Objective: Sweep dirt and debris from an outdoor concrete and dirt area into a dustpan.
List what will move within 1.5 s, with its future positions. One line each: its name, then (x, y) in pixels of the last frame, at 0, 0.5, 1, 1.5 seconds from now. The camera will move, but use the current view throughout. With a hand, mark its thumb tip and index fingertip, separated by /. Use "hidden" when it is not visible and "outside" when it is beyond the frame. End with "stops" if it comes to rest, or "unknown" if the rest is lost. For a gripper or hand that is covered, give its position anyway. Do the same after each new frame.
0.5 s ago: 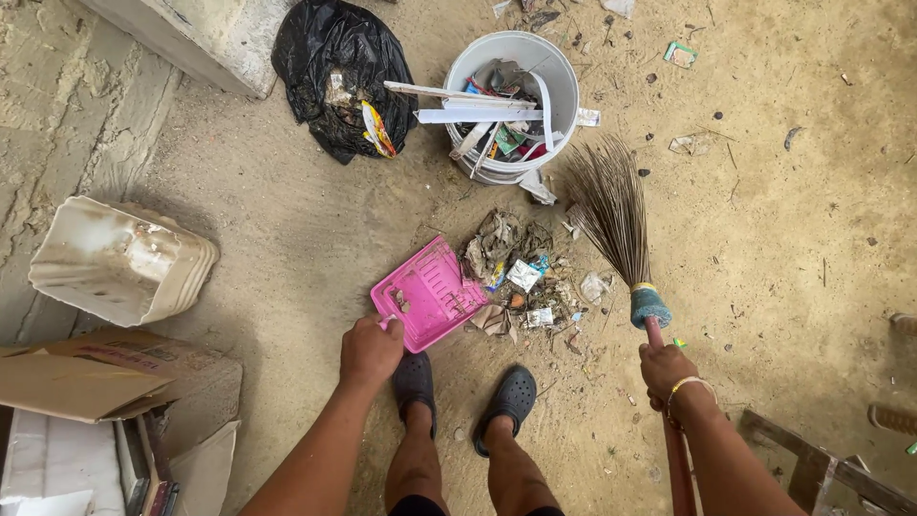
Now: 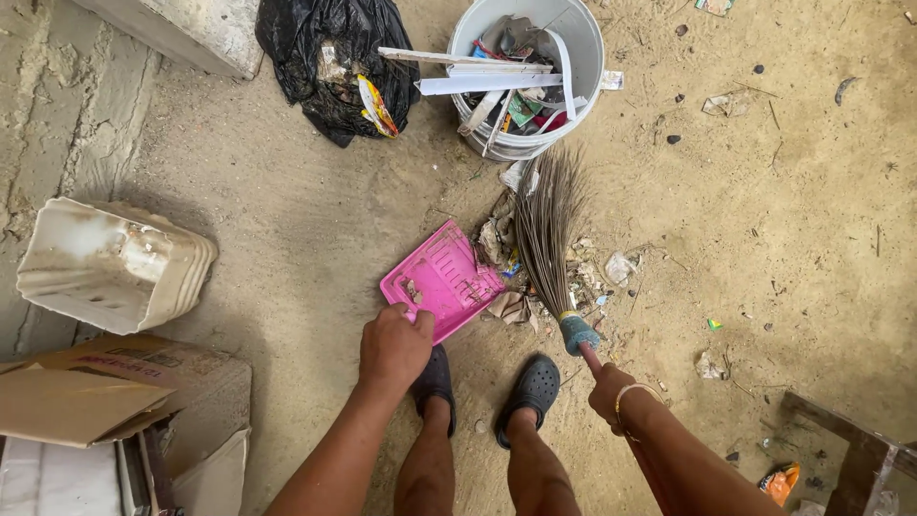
pink plastic dustpan: (441, 282) (432, 288) (431, 294) (422, 308)
stick broom with pink handle: (565, 304) (544, 353) (501, 415) (603, 396)
crumpled white paper scrap: (519, 176) (481, 209) (398, 266) (429, 252)
clump of crumpled gray-brown debris: (496, 238) (471, 261) (448, 283) (425, 305)
left hand: (422, 310)/(400, 308) (419, 315)/(400, 313) (417, 327)/(400, 326) (395, 361)/(393, 372)
right hand: (603, 394)/(608, 385) (621, 446)/(587, 382) outside/(586, 504) (694, 510)/(695, 502)

